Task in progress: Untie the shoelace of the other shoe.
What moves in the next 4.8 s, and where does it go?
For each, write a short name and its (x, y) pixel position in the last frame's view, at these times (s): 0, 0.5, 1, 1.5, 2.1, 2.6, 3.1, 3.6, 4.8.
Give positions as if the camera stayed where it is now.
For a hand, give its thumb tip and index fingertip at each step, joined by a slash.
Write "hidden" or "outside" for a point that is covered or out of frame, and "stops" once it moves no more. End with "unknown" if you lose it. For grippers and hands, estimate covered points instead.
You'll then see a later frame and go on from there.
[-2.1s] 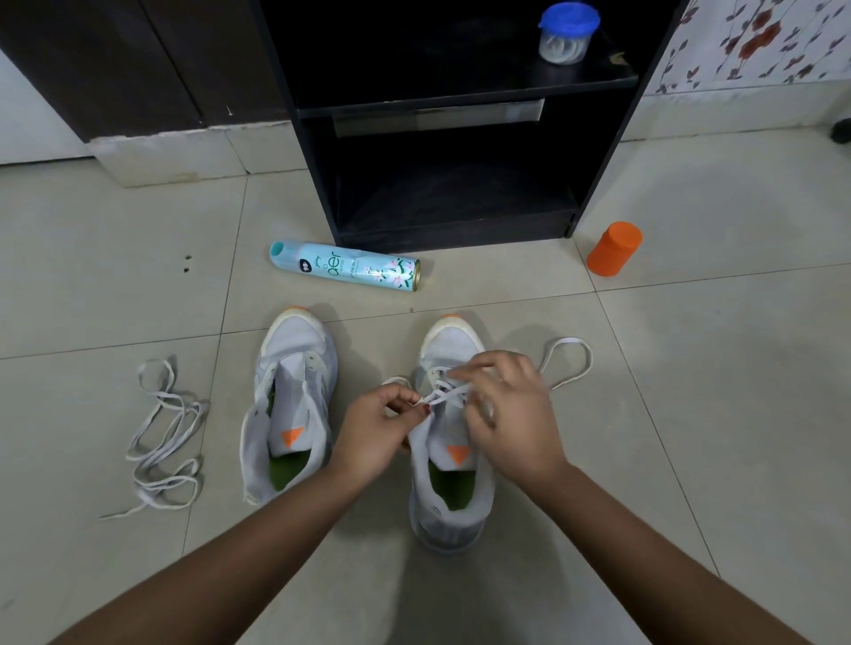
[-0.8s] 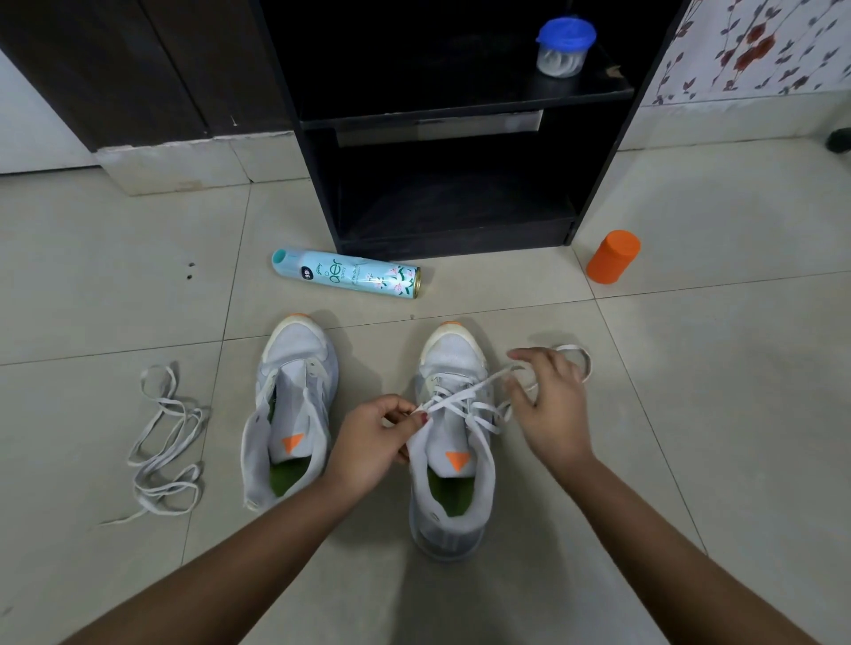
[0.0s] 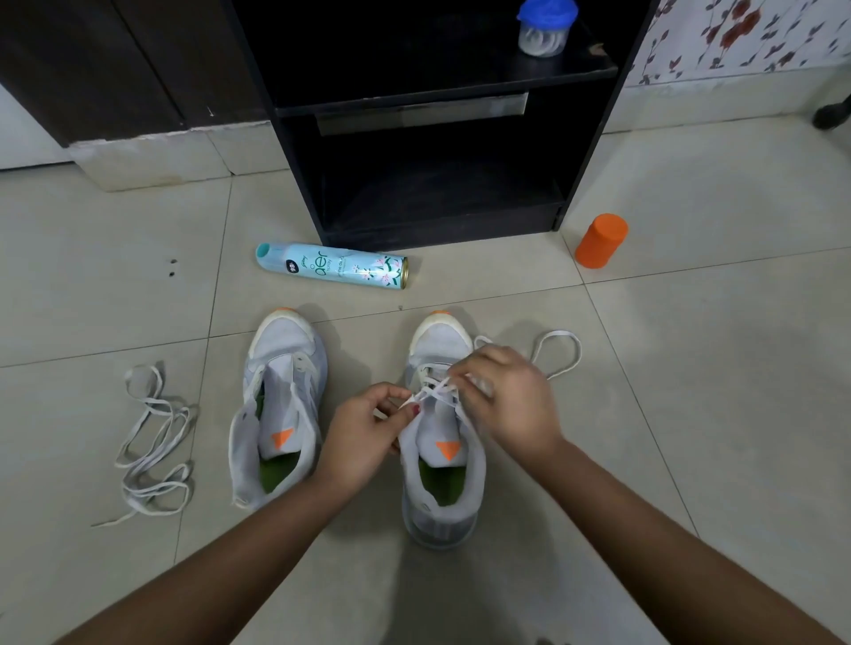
white shoelace: (445, 387) (463, 404) (441, 389) (453, 386) (462, 391) (442, 388) (452, 393) (435, 390) (432, 380)
left hand: (414, 403)/(416, 400) (444, 408)/(442, 403) (376, 378)/(380, 371) (412, 366)/(418, 369) (446, 398)/(440, 394) (400, 362)/(403, 346) (451, 400)/(447, 387) (372, 350)/(355, 324) (414, 395)/(413, 394)
right hand: (460, 374)/(455, 375) (461, 418)/(468, 415) (478, 409)/(487, 424) (476, 408)/(483, 421) (475, 409)/(482, 421) (472, 410)/(481, 422) (473, 410)/(481, 421) (466, 408)/(474, 409) (453, 378)/(446, 364)

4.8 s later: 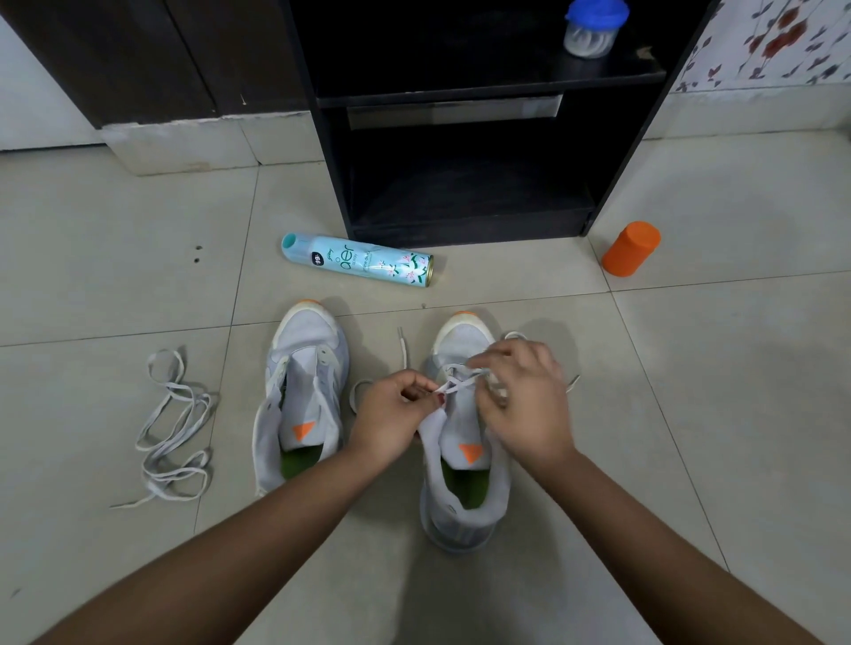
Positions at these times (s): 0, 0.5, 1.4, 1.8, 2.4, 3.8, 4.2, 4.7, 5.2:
white shoelace: (459, 380) (489, 375) (464, 381) (476, 373) (493, 378) (468, 377) (493, 377) (469, 375) (468, 376)
left hand: (439, 395)/(437, 393) (437, 394)/(436, 393) (436, 396)/(436, 392) (436, 396)/(436, 393) (452, 385)/(456, 372) (384, 330)/(386, 345) (483, 391)/(481, 391) (404, 338)/(385, 312) (383, 334)/(391, 335)
right hand: (481, 380)/(473, 365) (548, 356)/(547, 355) (483, 369)/(485, 350) (506, 361)/(506, 363) (524, 376)/(536, 362) (504, 408)/(510, 426) stops

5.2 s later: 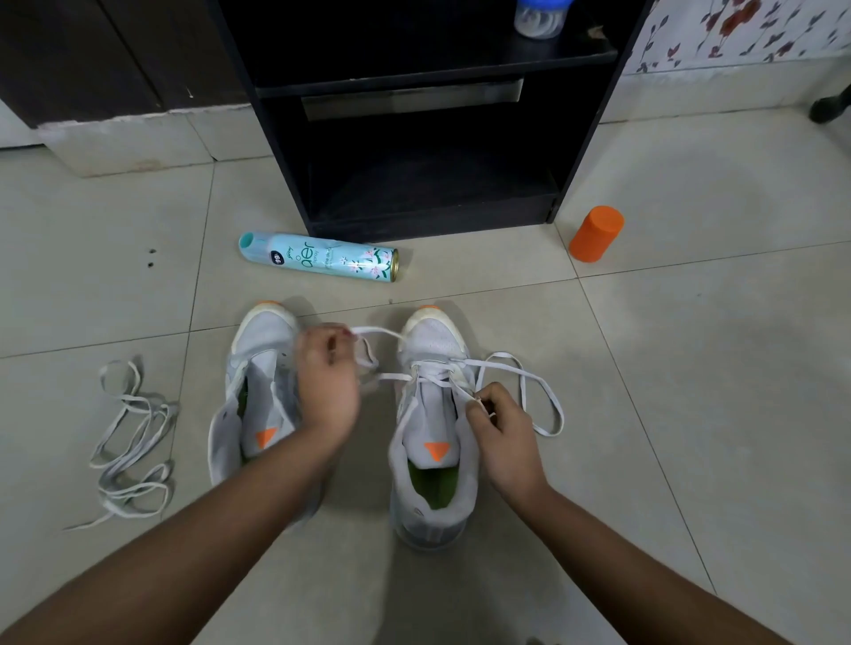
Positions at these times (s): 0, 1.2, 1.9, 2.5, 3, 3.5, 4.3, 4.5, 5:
white shoelace: (432, 372) (434, 365) (433, 362) (450, 375) (371, 349) (407, 370) (398, 372) (366, 343) (401, 362)
left hand: (341, 334)/(351, 334) (404, 355)/(401, 360) (397, 344)/(401, 345) (441, 370)/(442, 374) (452, 374)/(451, 366) (383, 336)/(389, 325) (379, 341)/(364, 324) (436, 392)/(418, 369) (401, 378)/(408, 382)
right hand: (469, 400)/(472, 415) (470, 392)/(466, 401) (474, 393)/(470, 403) (471, 392)/(469, 401) (469, 391)/(467, 401) (467, 390)/(466, 401) (468, 393)/(466, 399) (462, 395)/(451, 373) (462, 353)/(467, 364)

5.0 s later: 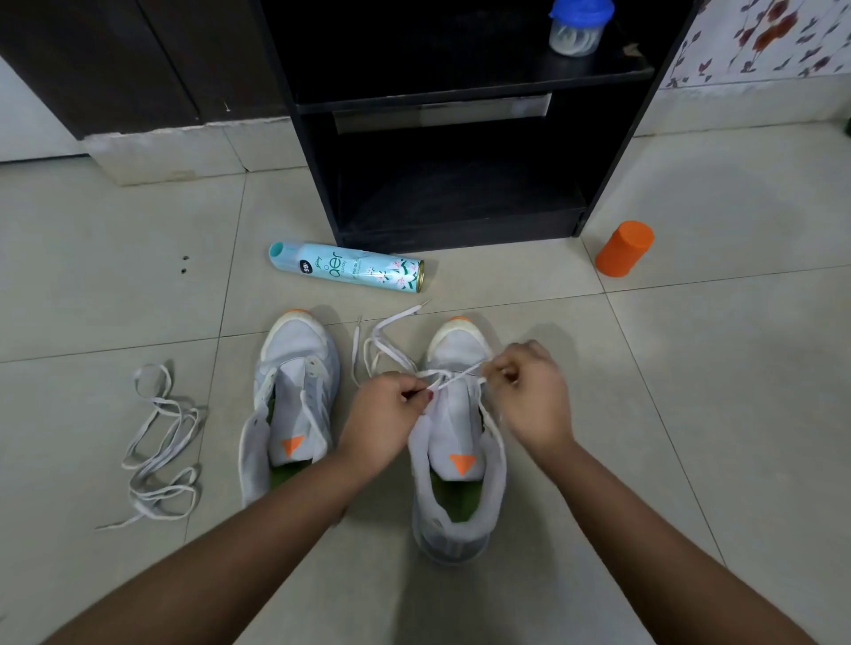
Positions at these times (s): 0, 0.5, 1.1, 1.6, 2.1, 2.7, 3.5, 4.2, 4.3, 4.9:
white shoelace: (428, 374) (403, 364) (400, 368) (460, 380) (459, 376) (454, 382) (474, 379) (472, 361) (465, 363) (479, 378)
left hand: (429, 389)/(435, 394) (430, 392)/(438, 393) (431, 393)/(438, 398) (427, 395)/(433, 386) (424, 395)/(429, 384) (424, 395)/(430, 385) (459, 365)/(465, 355) (435, 346)/(445, 343) (420, 349)/(438, 339) (460, 372)/(472, 368)
right hand: (490, 366)/(495, 378) (458, 385)/(463, 392) (460, 392)/(465, 391) (554, 357)/(559, 350) (527, 349)/(529, 352) (505, 363)/(505, 358) (477, 390)/(490, 387) (484, 406)/(495, 413) (483, 406)/(492, 413) (497, 379)/(504, 391)

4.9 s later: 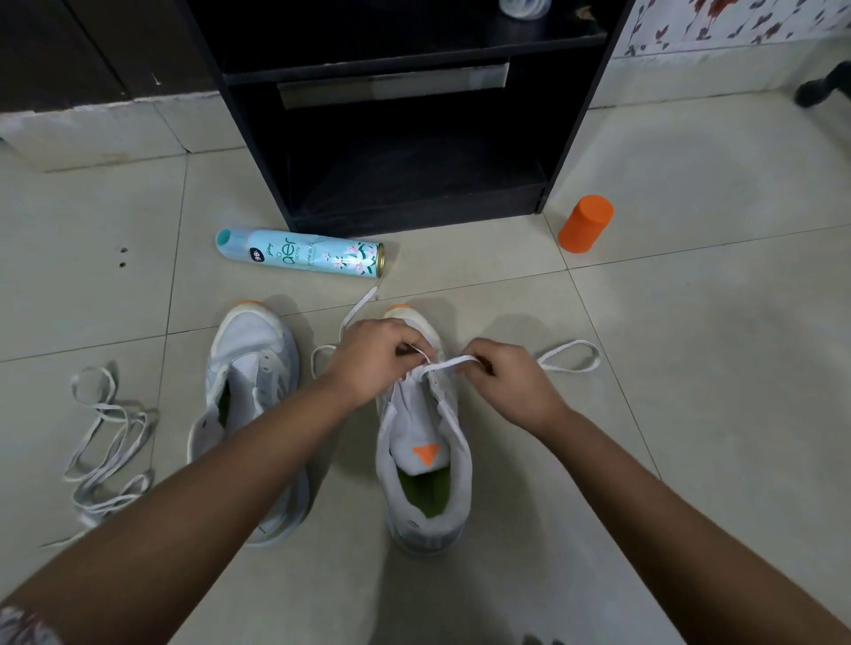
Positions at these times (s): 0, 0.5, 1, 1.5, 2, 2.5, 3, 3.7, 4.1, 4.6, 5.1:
white shoelace: (441, 363) (435, 358) (359, 337) (351, 331) (354, 326) (422, 338) (392, 333) (374, 335) (361, 340) (432, 328) (413, 332)
left hand: (422, 358)/(434, 354) (428, 337)/(431, 344) (420, 373)/(433, 376) (420, 359)/(420, 363) (423, 368)/(439, 364) (417, 352)/(438, 334) (370, 310)/(381, 287) (359, 314)/(366, 292) (331, 352)/(350, 336) (348, 361)/(375, 341) (376, 388)/(378, 377)
right hand: (459, 363)/(467, 375) (439, 384)/(452, 387) (446, 389)/(469, 408) (445, 387)/(465, 407) (448, 388)/(469, 409) (443, 387)/(468, 408) (447, 388)/(467, 409) (439, 387)/(457, 398) (395, 366)/(401, 373) (533, 283)/(525, 269) (448, 365)/(465, 379)

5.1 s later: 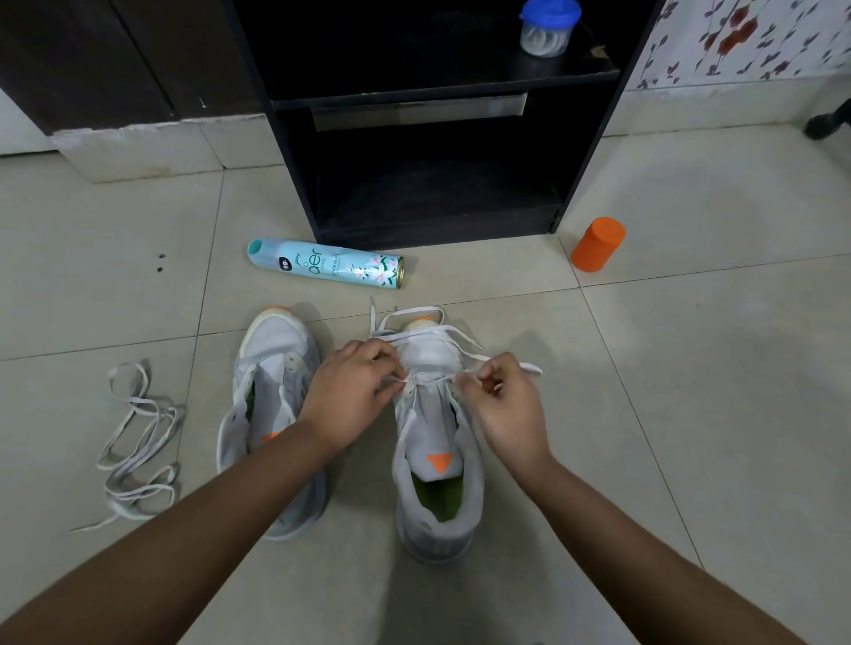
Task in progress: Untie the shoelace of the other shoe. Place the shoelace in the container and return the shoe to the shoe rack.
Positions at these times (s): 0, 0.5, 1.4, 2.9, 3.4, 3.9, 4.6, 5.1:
white shoelace: (432, 339) (388, 340) (397, 339) (404, 342) (369, 345) (401, 348) (296, 397) (185, 383)
white sneaker with orange triangle: (436, 442) (438, 440) (453, 443) (453, 443) (453, 443) (453, 441) (450, 448) (450, 448)
left hand: (394, 392)/(396, 381) (305, 330)/(308, 320) (419, 376)/(413, 374) (407, 382)/(411, 358) (304, 294)/(317, 297) (398, 356)/(389, 334) (253, 333)/(248, 347) (130, 392)/(146, 400)
right hand: (465, 371)/(480, 385) (424, 401)/(432, 411) (434, 400)/(442, 411) (437, 405)/(444, 415) (440, 404)/(447, 414) (448, 374)/(461, 397) (361, 392)/(363, 414) (306, 390)/(301, 416)

